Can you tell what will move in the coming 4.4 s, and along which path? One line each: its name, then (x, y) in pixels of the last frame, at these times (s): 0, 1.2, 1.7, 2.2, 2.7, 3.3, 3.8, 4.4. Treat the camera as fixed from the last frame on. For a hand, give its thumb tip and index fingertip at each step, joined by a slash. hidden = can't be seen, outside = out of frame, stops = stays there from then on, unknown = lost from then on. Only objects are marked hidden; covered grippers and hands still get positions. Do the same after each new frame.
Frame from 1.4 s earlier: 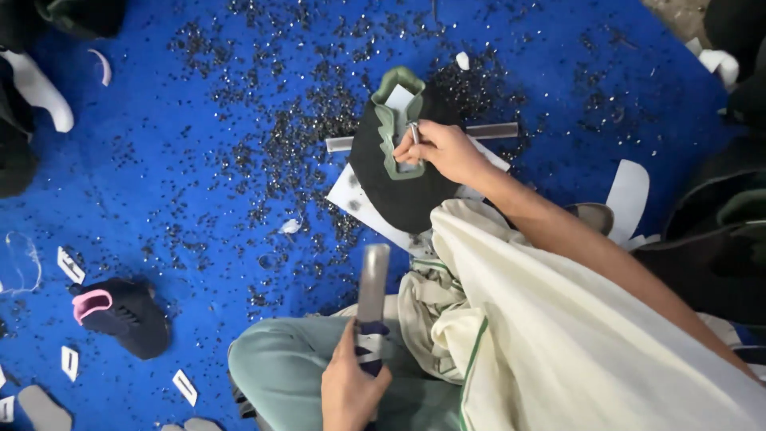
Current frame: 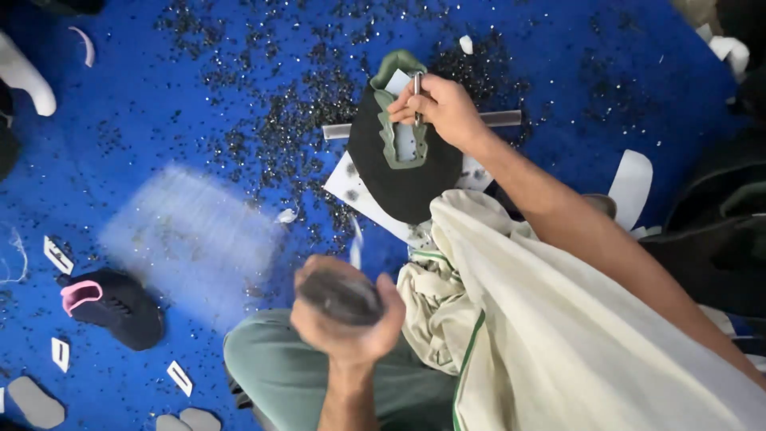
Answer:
flat metal striking bar with wrapped handle: (281, 275) (399, 168) (301, 424) (306, 385) (327, 360) (363, 192) (366, 206) (388, 308)
small metal hole punch: (416, 96) hidden (391, 129) (389, 125) (384, 120) (377, 113) (399, 92) outside
black shoe upper with green trim: (403, 144) (403, 144) (403, 144) (403, 144) (403, 144) (403, 144) (403, 144) outside
left hand: (389, 270)/(348, 255) (403, 231)/(374, 219) (357, 426)/(279, 404) (360, 307)/(319, 307) (383, 275)/(341, 268) (390, 245)/(362, 233) (390, 260)/(365, 249) outside
right hand: (412, 97)/(405, 100) (414, 114)/(398, 107) (384, 141)/(383, 145) (384, 135)/(377, 136) (386, 129)/(383, 135) (382, 123)/(370, 113) (383, 105)/(373, 96) outside

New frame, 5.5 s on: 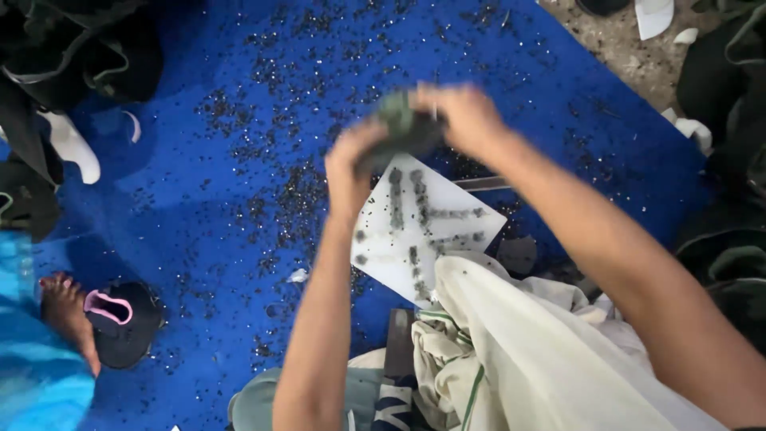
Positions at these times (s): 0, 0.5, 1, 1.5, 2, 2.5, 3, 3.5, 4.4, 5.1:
flat metal striking bar with wrapped handle: (399, 369) (399, 369) (399, 369) (410, 354) outside (254, 427) (331, 283) (337, 268) (387, 262) (370, 277)
small metal hole punch: hidden hidden hidden (426, 211) (428, 226) (432, 194) (428, 169) (427, 157) (447, 142) (408, 183)
black shoe upper with green trim: (401, 129) (414, 222) (413, 223) (420, 213) stops
left hand: (372, 157)/(383, 131) (413, 285)/(419, 251) (424, 321)/(423, 291) (416, 415)/(381, 363) (408, 405)/(345, 403) (396, 374)/(360, 365) (399, 334)/(361, 324) (403, 324)/(361, 310) (414, 310)/(387, 300) (407, 327)/(378, 329)
right hand: (437, 126)/(409, 101) (457, 257)/(435, 231) (453, 259)/(439, 232) (421, 216)/(421, 217) (428, 229)/(412, 225) (426, 194)/(422, 196) (424, 173)/(420, 176) (424, 156)/(420, 160) (434, 138)/(426, 146) (401, 196)/(395, 197)

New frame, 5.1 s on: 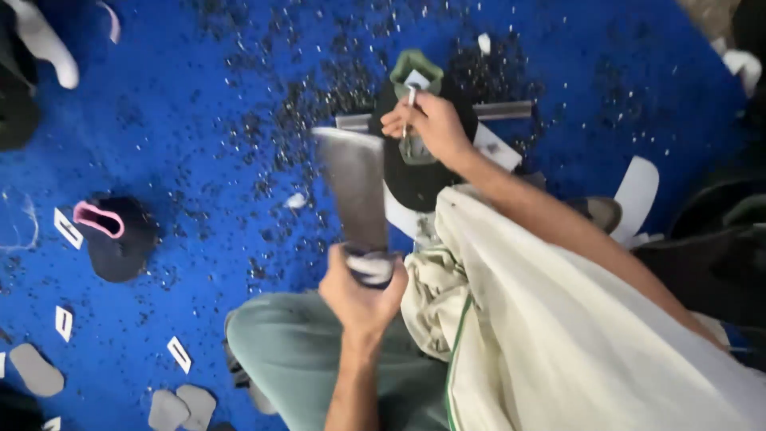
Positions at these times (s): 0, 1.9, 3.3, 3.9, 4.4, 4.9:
flat metal striking bar with wrapped handle: (361, 210) hidden (397, 296) stops
small metal hole punch: (409, 108) (540, 80) hidden (529, 124) hidden hidden
black shoe upper with green trim: hidden hidden (420, 137) (444, 109) (444, 109) (437, 143)
right hand: (400, 122)/(393, 123) (539, 71)/(520, 67) (479, 176)/(449, 144) (526, 127)/(520, 102) (514, 136)/(521, 98) (491, 150)/(471, 131)

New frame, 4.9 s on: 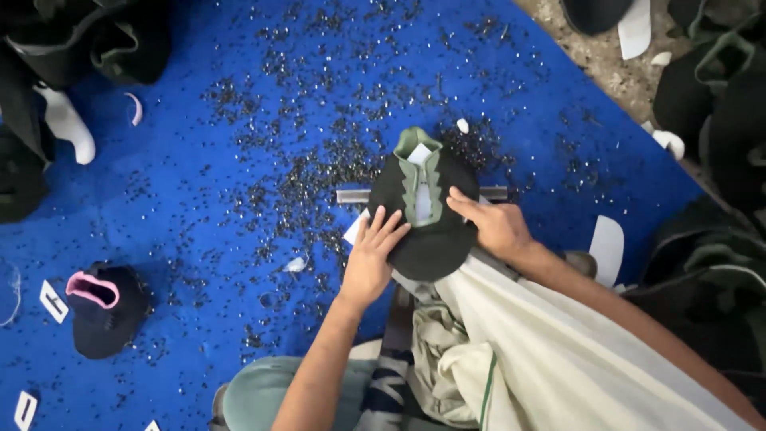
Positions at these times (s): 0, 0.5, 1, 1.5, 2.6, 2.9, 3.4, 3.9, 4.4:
flat metal striking bar with wrapped handle: (396, 341) (396, 341) (396, 341) (384, 350) (359, 419) (355, 257) (392, 250) (402, 253) (396, 256)
small metal hole punch: hidden hidden (467, 198) (432, 193) (432, 199) (433, 176) (445, 169) (437, 170) (425, 177)
left hand: (387, 252)/(412, 222) (419, 304)/(423, 260) (414, 340)/(406, 305) (396, 421)/(363, 357) (426, 345)/(389, 317) (413, 314)/(380, 302) (419, 305)/(396, 290) (421, 294)/(400, 283) (429, 288)/(400, 274)
right hand: (469, 214)/(451, 197) (460, 252)/(440, 225) (460, 214)/(449, 208) (428, 210)/(429, 211) (428, 201)/(422, 199) (425, 181)/(419, 183) (431, 175)/(427, 174) (429, 169)/(420, 166) (427, 172)/(418, 167)

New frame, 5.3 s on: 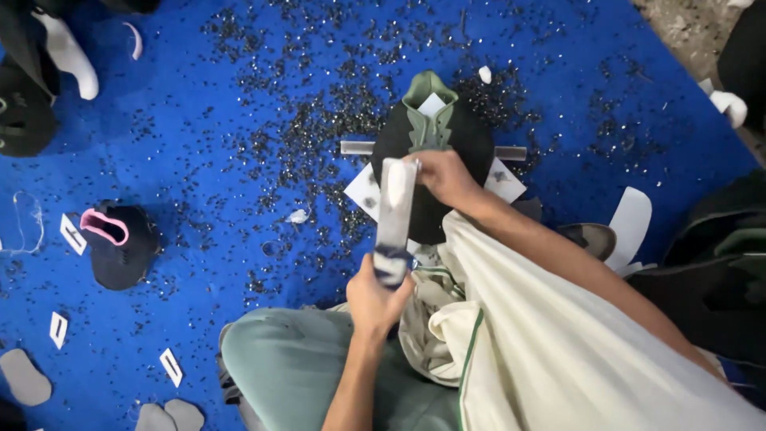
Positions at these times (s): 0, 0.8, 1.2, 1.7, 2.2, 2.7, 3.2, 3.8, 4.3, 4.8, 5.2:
flat metal striking bar with wrapped handle: (394, 225) (342, 239) (388, 214) (395, 195) (398, 172) (405, 296) stops
small metal hole punch: hidden (417, 122) (414, 130) (415, 130) (427, 175) (438, 216) (439, 217) (459, 193) (536, 180) (630, 164) (720, 149)
black shoe upper with green trim: hidden hidden hidden hidden hidden hidden hidden outside outside outside (675, 113)
left hand: (410, 270)/(387, 259) (405, 287)/(373, 276) (407, 259)/(385, 248) (404, 244)/(385, 237) (404, 233)/(381, 226) (385, 210)/(352, 189) outside (347, 231)/(343, 223) (345, 233)/(341, 223) (360, 246)/(359, 236) (357, 242)/(355, 232)
right hand: (410, 170)/(398, 162) (411, 121)/(407, 127) (412, 143)/(398, 133) (409, 122)/(399, 122) (414, 121)/(404, 113) (436, 215)/(425, 224) (436, 220)/(429, 231) (464, 174)/(449, 183) (756, 50)/outside (730, 53)/outside (695, 161)/(702, 139)

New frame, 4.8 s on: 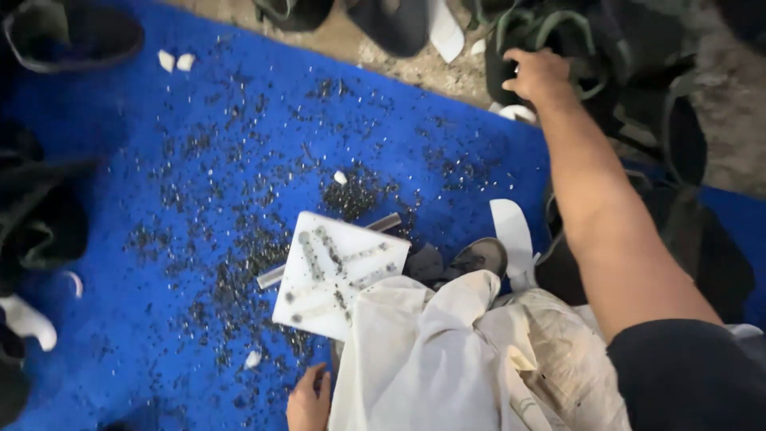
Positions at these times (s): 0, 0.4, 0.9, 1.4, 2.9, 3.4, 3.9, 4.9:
small metal hole punch: (463, 216) (511, 176) hidden hidden hidden hidden hidden hidden
black shoe upper with green trim: (515, 66) (467, 167) (410, 239) stops
black shoe upper with green trim: (574, 60) (554, 128) (474, 238) stops
black shoe upper with green trim: hidden hidden hidden hidden (400, 143) (417, 130) stops
black shoe upper with green trim: hidden (659, 32) (629, 48) (603, 62) (501, 129) (523, 131) stops
black shoe upper with green trim: (670, 132) (670, 132) (670, 132) (670, 132) (670, 132) (678, 100) (561, 122) (594, 97)
black shoe upper with green trim: (604, 269) (604, 269) (604, 269) (604, 269) (604, 269) (604, 269) (604, 269) (557, 210)
left hand: (326, 375)/(322, 366) (326, 371)/(322, 362) (320, 397)/(313, 390) (326, 397)/(322, 391) unknown
right hand: (509, 87)/(515, 52) (501, 194)/(497, 174) (474, 84)/(472, 56) (489, 100)/(490, 83) (457, 184)/(447, 171) (656, 100)/(692, 81) (564, 159)/(570, 151) (641, 228)/(652, 220)

